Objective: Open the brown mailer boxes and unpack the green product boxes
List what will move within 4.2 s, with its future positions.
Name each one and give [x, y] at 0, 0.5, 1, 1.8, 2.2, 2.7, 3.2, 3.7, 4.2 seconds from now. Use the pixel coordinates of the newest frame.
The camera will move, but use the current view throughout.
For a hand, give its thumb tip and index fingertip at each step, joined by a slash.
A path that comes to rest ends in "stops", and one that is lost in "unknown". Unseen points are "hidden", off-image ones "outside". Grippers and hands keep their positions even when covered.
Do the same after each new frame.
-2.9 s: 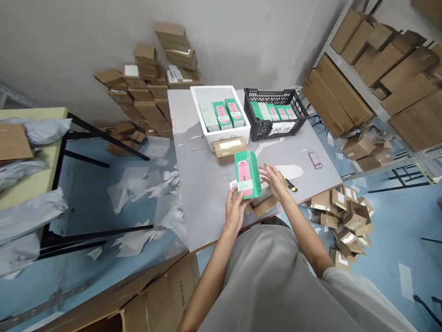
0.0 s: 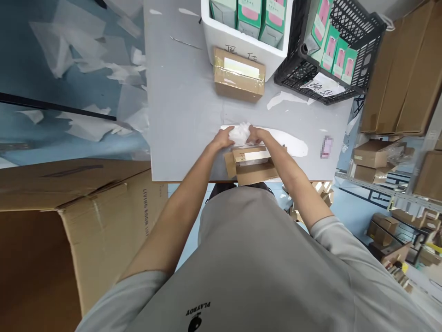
open brown mailer box: [253, 165] [253, 165] [253, 165] [252, 162] [252, 161] [255, 160] [257, 163] [256, 161] [263, 174]
clear plastic wrap: [240, 134] [235, 133] [246, 138] [249, 165] [248, 162] [254, 161] [258, 165] [257, 165] [272, 183]
left hand: [238, 144]/[234, 129] [235, 139]/[237, 136] [242, 144]/[242, 140] [247, 170]/[247, 162] [244, 167]/[245, 158] [238, 145]/[235, 139] unknown
right hand: [240, 143]/[246, 130] [237, 141]/[235, 136] unknown

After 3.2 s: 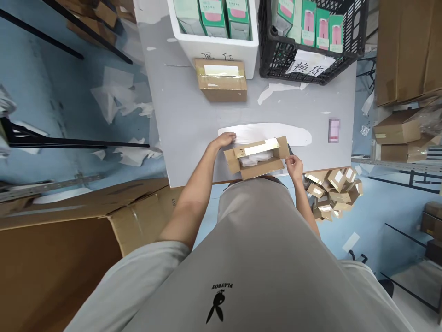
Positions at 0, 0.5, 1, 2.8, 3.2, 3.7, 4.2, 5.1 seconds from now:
open brown mailer box: [258, 158] [259, 157] [268, 169] [307, 213] [298, 210] [298, 210] [298, 210] hidden
clear plastic wrap: [257, 159] [257, 160] [273, 174] [339, 227] [342, 227] hidden hidden hidden
right hand: [285, 157]/[285, 159] [292, 151]/[276, 153] [299, 185]/[293, 185] [338, 237]/[336, 235] [335, 245]/[334, 243] [342, 231]/[341, 231] [328, 211]/[324, 208] [200, 219]/[202, 213]

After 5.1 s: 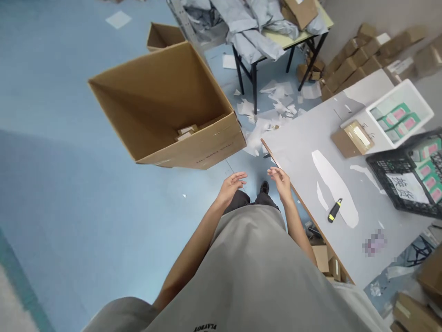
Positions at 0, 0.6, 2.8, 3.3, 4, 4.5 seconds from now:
taped brown mailer box: hidden [178, 118] [174, 120] [228, 104] [294, 151] [295, 150]
left hand: [242, 185]/[245, 174] [188, 156]/[190, 148] [167, 129]/[170, 131] [202, 119]/[208, 115] [280, 162]/[282, 160] [228, 126]/[229, 124]
right hand: [271, 168]/[269, 168] [203, 133]/[208, 137] [189, 118]/[194, 117] [252, 105]/[262, 104] [306, 147]/[308, 144] [227, 120]/[225, 117]

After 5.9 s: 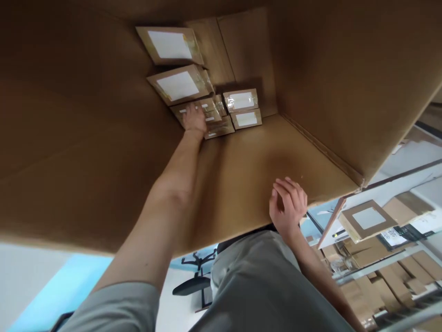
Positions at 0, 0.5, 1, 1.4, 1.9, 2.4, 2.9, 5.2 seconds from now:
taped brown mailer box: [200, 113] [203, 115] [207, 118] [256, 149] [362, 243] [367, 254] [354, 229] [353, 238]
right hand: [276, 189]/[272, 186] [275, 192]/[270, 190] [270, 187]/[265, 183] [264, 197]/[266, 189] [355, 268]/[364, 255] [365, 263]/[363, 255] [354, 231]/[352, 225] [278, 180]/[274, 174]

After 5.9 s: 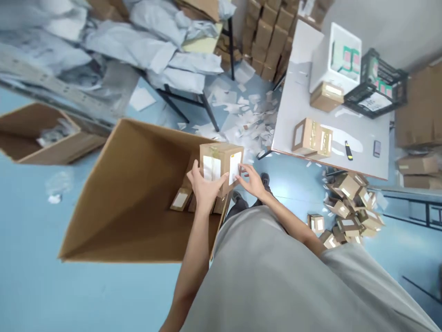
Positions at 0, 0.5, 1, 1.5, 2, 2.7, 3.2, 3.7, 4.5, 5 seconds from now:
brown mailer box with white label: [221, 167] [283, 133] [291, 133] stops
taped brown mailer box: [219, 200] [219, 200] [219, 200] [219, 200] [219, 200] [219, 200] [222, 202] [222, 204] [197, 195] [284, 160]
left hand: [225, 175]/[196, 158] [283, 140]/[268, 122] [287, 134]/[276, 126] [243, 164]/[236, 160] [200, 214]/[194, 212] [224, 204]/[216, 206] [228, 199]/[217, 201] [228, 204]/[216, 201] [207, 201]/[182, 198] [285, 175]/[272, 151]
right hand: [236, 176]/[235, 164] [310, 147]/[315, 143] [311, 145]/[316, 141] [261, 155]/[259, 150] [216, 183]/[216, 180] [218, 183]/[218, 178] unknown

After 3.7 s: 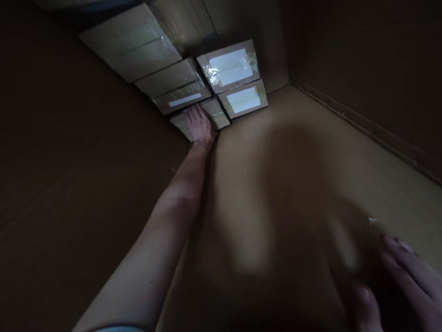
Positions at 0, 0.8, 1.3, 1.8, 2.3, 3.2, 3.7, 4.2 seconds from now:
taped brown mailer box: [426, 242] [426, 242] [426, 242] [426, 242] [419, 227] [427, 215] [427, 201] [427, 197]
taped brown mailer box: [407, 244] [407, 244] [407, 244] [407, 244] [396, 230] [427, 241] [438, 234] outside
brown mailer box with white label: [437, 229] [437, 229] [437, 229] [441, 239] outside outside outside outside
taped brown mailer box: [202, 120] hidden outside [386, 259] [390, 241] [408, 239] [414, 230] [414, 232]
right hand: [312, 245]/[316, 209] outside outside/[408, 292] [378, 257]/[370, 237] [382, 238]/[374, 222] [397, 235]/[382, 222] [406, 226]/[391, 214] outside/[433, 193]

